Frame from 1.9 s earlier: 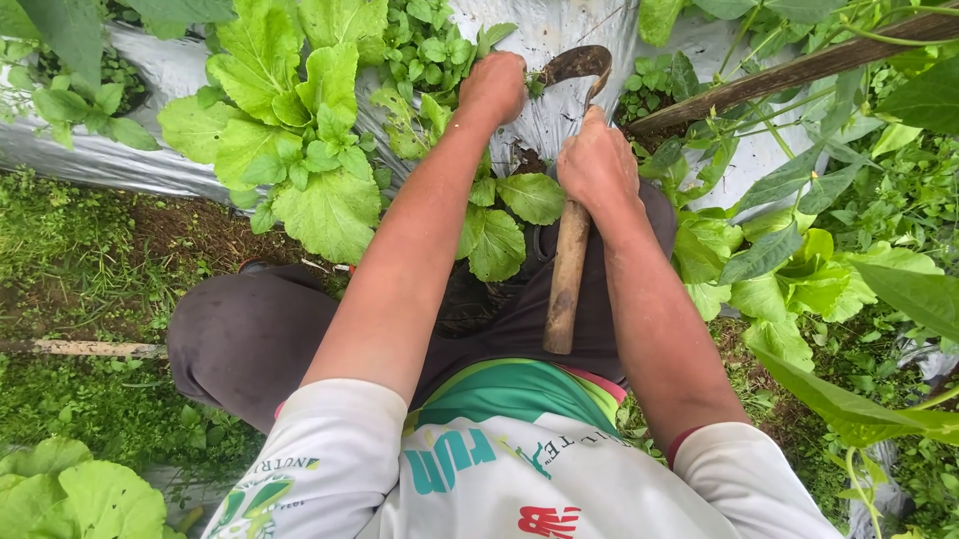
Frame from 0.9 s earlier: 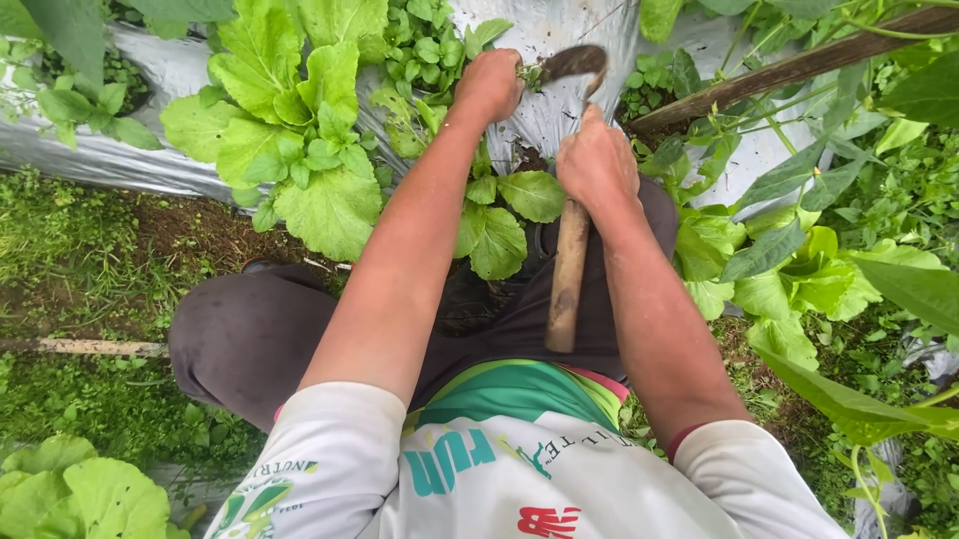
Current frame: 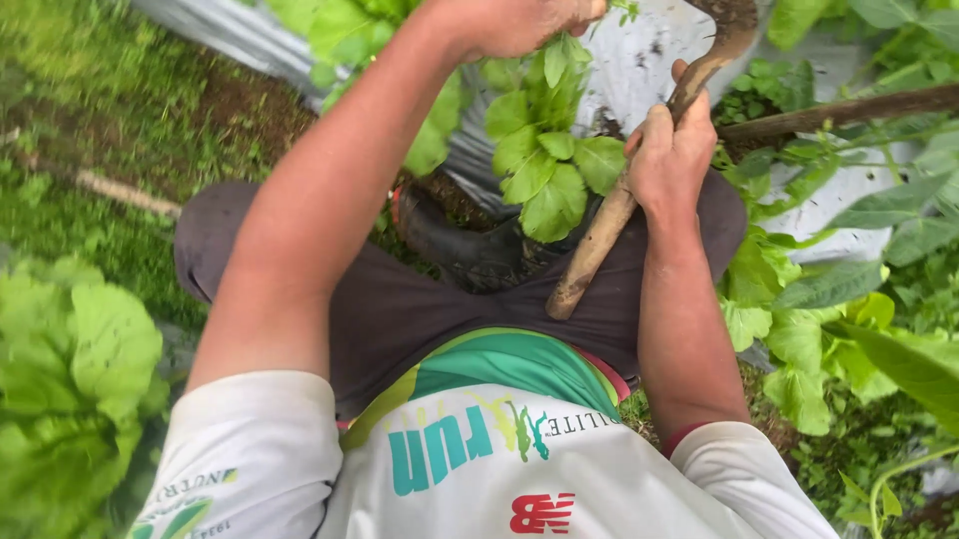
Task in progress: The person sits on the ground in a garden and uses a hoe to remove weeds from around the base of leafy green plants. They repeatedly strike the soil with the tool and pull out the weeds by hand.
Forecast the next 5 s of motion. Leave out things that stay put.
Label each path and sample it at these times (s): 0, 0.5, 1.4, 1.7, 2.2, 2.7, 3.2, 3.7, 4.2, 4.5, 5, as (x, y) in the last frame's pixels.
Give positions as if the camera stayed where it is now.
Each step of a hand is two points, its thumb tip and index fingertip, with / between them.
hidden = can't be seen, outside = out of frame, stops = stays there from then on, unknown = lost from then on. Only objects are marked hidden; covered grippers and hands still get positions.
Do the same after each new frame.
hand hoe with wooden handle: (623, 198) (524, 222) (639, 146) (653, 142) (648, 159) (645, 153) (635, 155) (605, 167) stops
small tuft of weeds: (617, 7) (353, 138) hidden hidden hidden hidden hidden hidden hidden hidden hidden
left hand: (576, 16)/(554, 32) (362, 161)/(357, 130) (499, 93)/(529, 103) (600, 96)/(582, 83) (560, 167)/(561, 140) (608, 9)/(589, 27) (566, 30)/(561, 37) (536, 33)/(550, 33) (534, 39)/(549, 33) (543, 40)/(549, 34) (543, 41)/(546, 34)
right hand: (661, 107)/(687, 69) (515, 135)/(507, 78) (687, 34)/outside (693, 55)/(689, 16) (678, 73)/(668, 39) (689, 60)/(679, 48) (673, 54)/(694, 36) (612, 77)/(629, 55) (603, 84)/(623, 57) (603, 84)/(629, 49) (605, 83)/(631, 48)

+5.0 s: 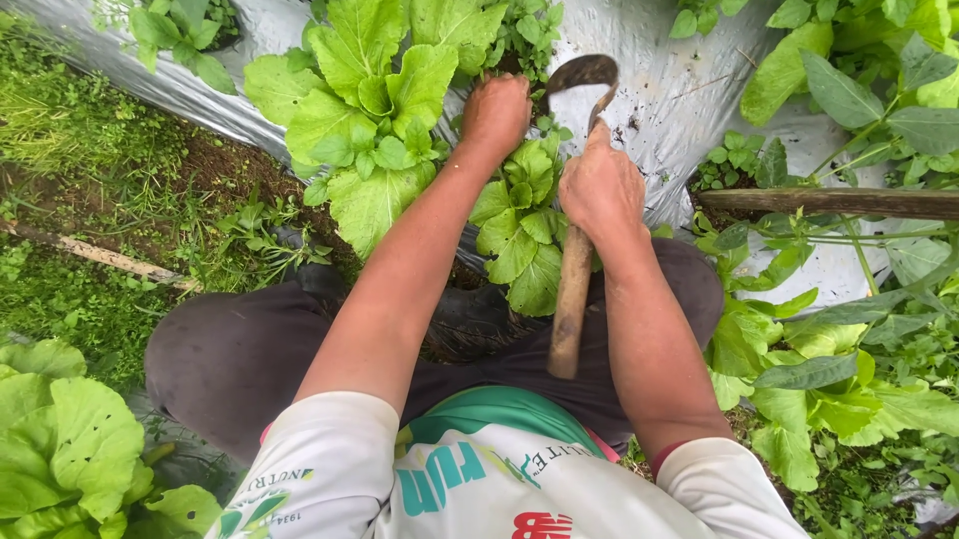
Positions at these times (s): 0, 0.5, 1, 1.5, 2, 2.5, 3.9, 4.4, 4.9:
left hand: (519, 106)/(522, 99) (516, 108)/(522, 99) (520, 106)/(522, 97) (518, 97)/(515, 92) (494, 107)/(513, 115) (544, 123)/(506, 118) (488, 100)/(505, 111) (492, 98)/(505, 99) (506, 66)/(514, 45)
right hand: (579, 160)/(604, 123) (581, 155)/(607, 114) (576, 160)/(596, 122) (577, 158)/(606, 114) (582, 155)/(608, 118) (573, 160)/(592, 130) (570, 165)/(575, 152) (567, 172)/(574, 146) (596, 139)/(623, 108)

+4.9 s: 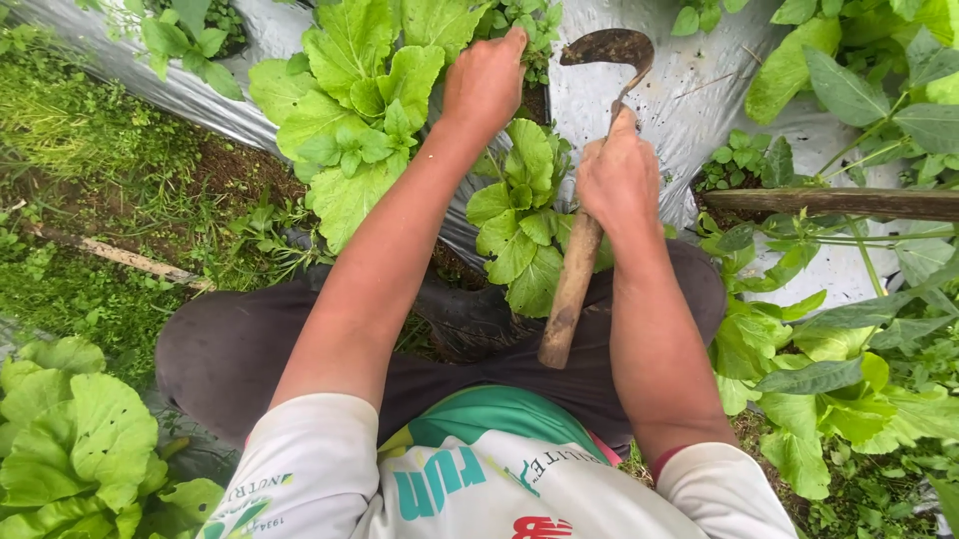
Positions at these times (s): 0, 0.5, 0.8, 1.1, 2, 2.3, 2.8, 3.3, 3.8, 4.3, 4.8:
hand hoe with wooden handle: (587, 225) (579, 223) (569, 220) (568, 220) (577, 214) (587, 213) (585, 215) (575, 217) (571, 218) (570, 215) (578, 202)
left hand: (509, 71)/(517, 50) (493, 97)/(499, 92) (481, 94)/(493, 101) (479, 89)/(496, 95) (492, 76)/(500, 46) (486, 90)/(525, 65) (522, 85)/(531, 76) (503, 87)/(512, 76) (504, 92)/(512, 72) (503, 93)/(510, 65) (515, 73)/(495, 26)
right hand: (598, 143)/(626, 112) (578, 146)/(593, 117) (566, 147)/(579, 124) (564, 146)/(577, 123) (581, 136)/(594, 110) (593, 132)/(621, 99) (592, 145)/(623, 101) (578, 141)/(598, 115) (572, 142)/(585, 121) (568, 140)/(576, 121) (590, 128)/(608, 97)

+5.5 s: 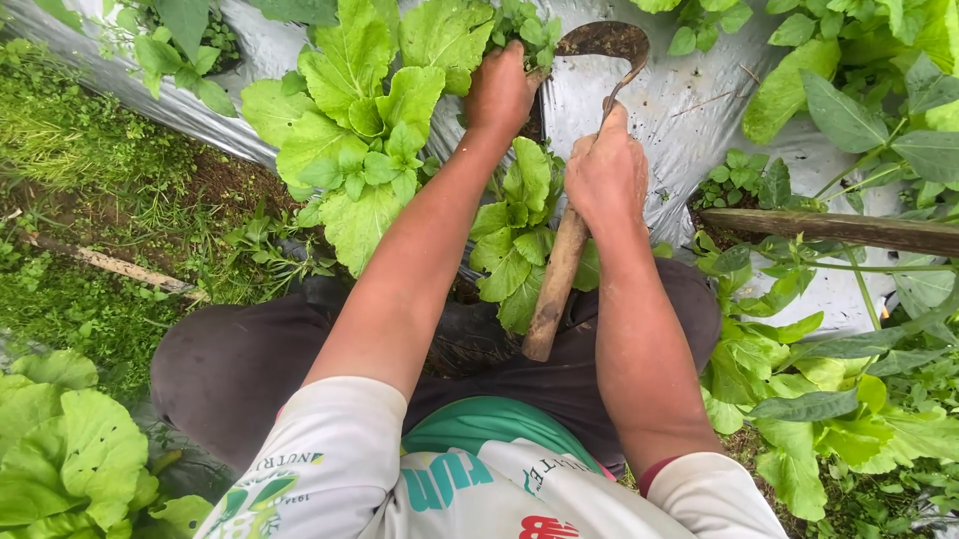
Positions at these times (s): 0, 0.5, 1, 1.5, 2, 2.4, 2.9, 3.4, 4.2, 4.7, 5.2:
hand hoe with wooden handle: (574, 220) (571, 221) (603, 200) (566, 209) (565, 201) (565, 207) (568, 206) (563, 210) (558, 209) (558, 207) (560, 195)
bunch of leafy weeds: (523, 30) (515, 27) (490, 6) outside outside outside outside outside outside stops
left hand: (532, 85)/(520, 61) (518, 78)/(512, 54) (515, 89)/(537, 62) (504, 48)/(505, 44) (465, 88)/(494, 49) (471, 103)/(500, 70) (481, 109)/(504, 75) (523, 89)/(517, 59) (453, 104)/(501, 69) (444, 114)/(500, 75) (492, 42)/(510, 37)
right hand: (593, 139)/(610, 118) (586, 140)/(616, 112) (621, 115)/(632, 96) (567, 130)/(587, 96) (566, 118)/(587, 81) (563, 125)/(580, 92) (564, 125)/(576, 105) (559, 129)/(572, 108) (558, 127)/(570, 106) (552, 126)/(563, 106) (562, 111)/(585, 74)

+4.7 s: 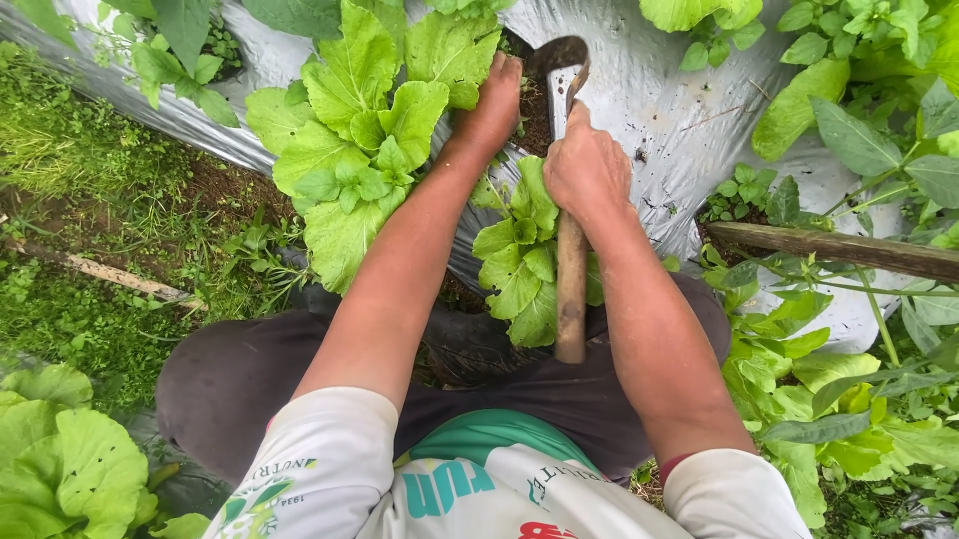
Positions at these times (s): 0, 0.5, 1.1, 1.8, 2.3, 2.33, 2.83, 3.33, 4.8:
hand hoe with wooden handle: (571, 223) (573, 211) (567, 214) (562, 216) (566, 216) (569, 215) (572, 215) (574, 215) (568, 197)
bunch of leafy weeds: (465, 7) (467, 15) (487, 13) hidden hidden hidden hidden hidden hidden
left hand: (451, 123)/(508, 84) (506, 56)/(523, 51) (488, 88)/(503, 64) (437, 73)/(478, 43) (529, 89)/(513, 62) (519, 90)/(514, 67) (493, 94)/(497, 81) (476, 51)/(502, 46) (438, 137)/(463, 87)
right hand: (566, 142)/(577, 122) (577, 128)/(600, 90) (572, 128)/(595, 92) (563, 130)/(582, 97) (568, 132)/(587, 100) (569, 132)/(587, 102) (573, 134)/(580, 120) (568, 135)/(575, 123) (561, 115)/(569, 93)

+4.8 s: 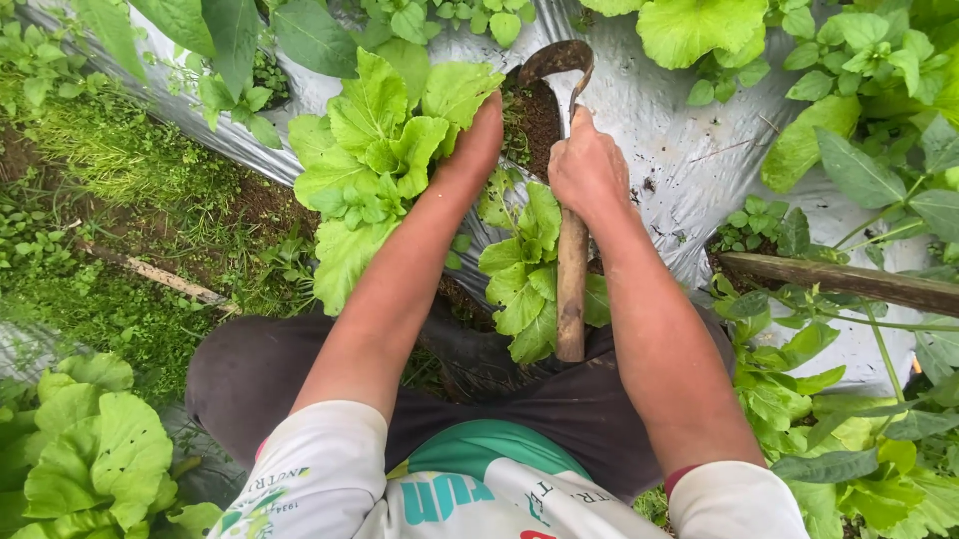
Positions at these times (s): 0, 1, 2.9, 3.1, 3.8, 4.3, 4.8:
left hand: (457, 164)/(483, 119) (507, 144)/(513, 100) (507, 121)/(503, 83) (529, 128)/(514, 100) (554, 120)/(521, 121) (498, 126)/(516, 116) (519, 92)/(507, 75)
right hand: (566, 145)/(576, 126) (566, 146)/(570, 140) (567, 151)/(575, 139) (573, 151)/(580, 139) (579, 143)/(594, 114) (574, 151)/(581, 142) (569, 156)/(579, 139)

